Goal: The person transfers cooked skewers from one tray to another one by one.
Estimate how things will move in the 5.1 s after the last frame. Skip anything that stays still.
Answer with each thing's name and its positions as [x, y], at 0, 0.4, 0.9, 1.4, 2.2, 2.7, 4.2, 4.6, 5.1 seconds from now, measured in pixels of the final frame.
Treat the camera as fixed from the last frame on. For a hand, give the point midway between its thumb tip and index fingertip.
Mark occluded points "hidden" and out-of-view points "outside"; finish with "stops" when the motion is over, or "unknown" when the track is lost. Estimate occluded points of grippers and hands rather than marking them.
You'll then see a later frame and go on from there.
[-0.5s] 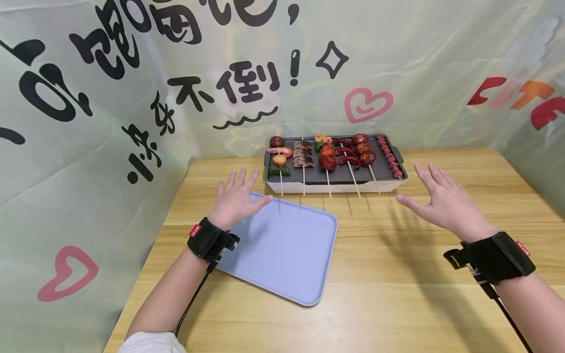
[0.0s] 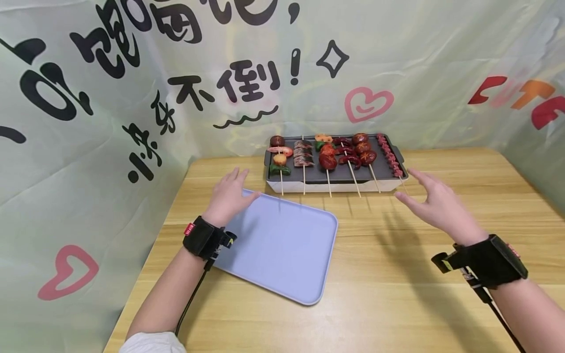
lavender plastic tray: [274, 244] [274, 244] [274, 244] [274, 244] [274, 244] [274, 244] [295, 247] [305, 249] [318, 247]
left hand: [257, 181] [235, 189] [220, 208] [220, 217] [220, 216] [219, 217] [239, 228] [246, 232] [257, 235]
right hand: [407, 181] [376, 205] [351, 240] [337, 249] [338, 249] [338, 249] [363, 248] [373, 246] [386, 243]

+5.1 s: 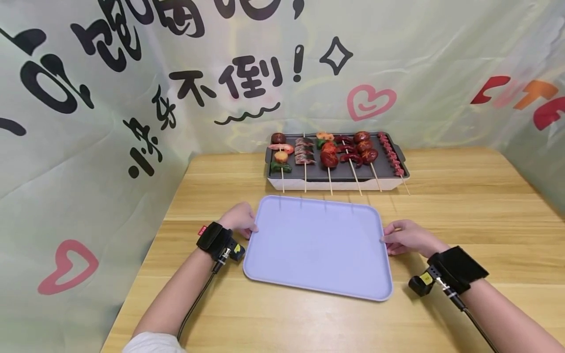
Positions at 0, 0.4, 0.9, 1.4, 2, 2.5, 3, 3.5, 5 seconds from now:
lavender plastic tray: [319, 245] [330, 244] [341, 239] [345, 235] stops
left hand: [258, 232] [268, 232] [278, 231] [284, 229] stops
right hand: [387, 242] [397, 237] [406, 232] [409, 228] [410, 226] [410, 225] [416, 215] [422, 188] [407, 184]

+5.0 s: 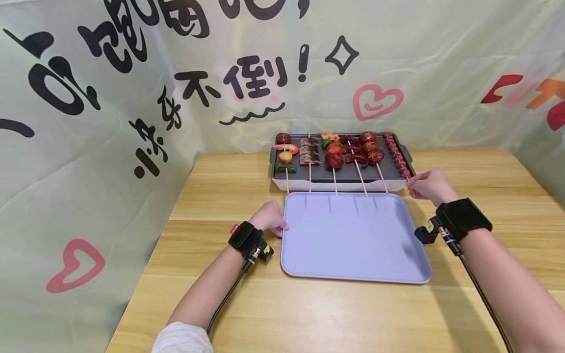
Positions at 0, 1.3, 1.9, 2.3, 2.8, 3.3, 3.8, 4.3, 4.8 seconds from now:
skewer of small red meat pieces: [398, 158] [398, 158] [401, 156] [403, 160] [403, 168] [405, 176] [406, 187] [411, 196] [414, 210]
right hand: [413, 185] [413, 183] [417, 187] [420, 194] [420, 205] [423, 216] [426, 233] [430, 246] [431, 264]

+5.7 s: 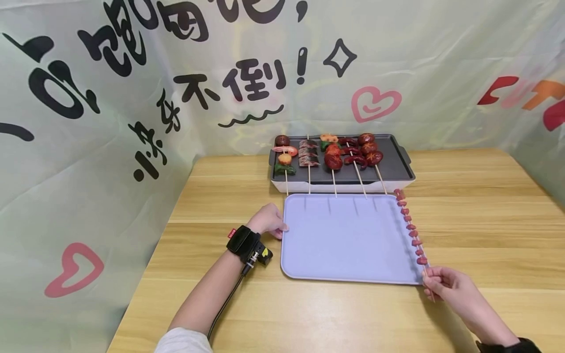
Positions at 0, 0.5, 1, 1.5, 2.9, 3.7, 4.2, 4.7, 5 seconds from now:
right hand: [431, 282] [431, 279] [429, 278] [428, 277] [424, 276] [424, 276] [427, 270] [428, 234] [423, 210]

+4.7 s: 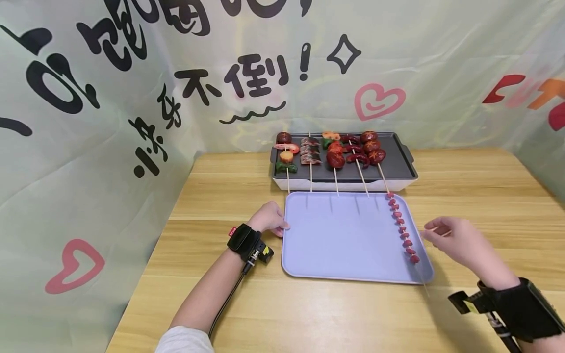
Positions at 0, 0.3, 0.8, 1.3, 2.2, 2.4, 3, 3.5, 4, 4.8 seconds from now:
right hand: [431, 234] [426, 210] [414, 184] [403, 176] [389, 182] [390, 182] [390, 185] [389, 185] [389, 184] [395, 187]

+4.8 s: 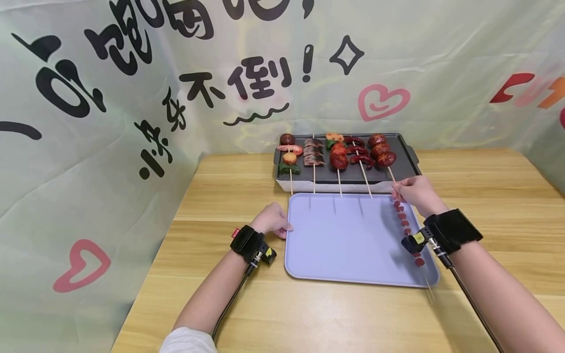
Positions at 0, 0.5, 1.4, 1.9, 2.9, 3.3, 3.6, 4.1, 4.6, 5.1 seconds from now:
skewer of three brown mushrooms: [386, 159] [388, 163] [395, 179] [399, 192] [404, 219] [404, 226] [401, 229] [397, 231] stops
right hand: [399, 189] [402, 195] [411, 218] [417, 234] [420, 268] [420, 276] [418, 277] [416, 276] stops

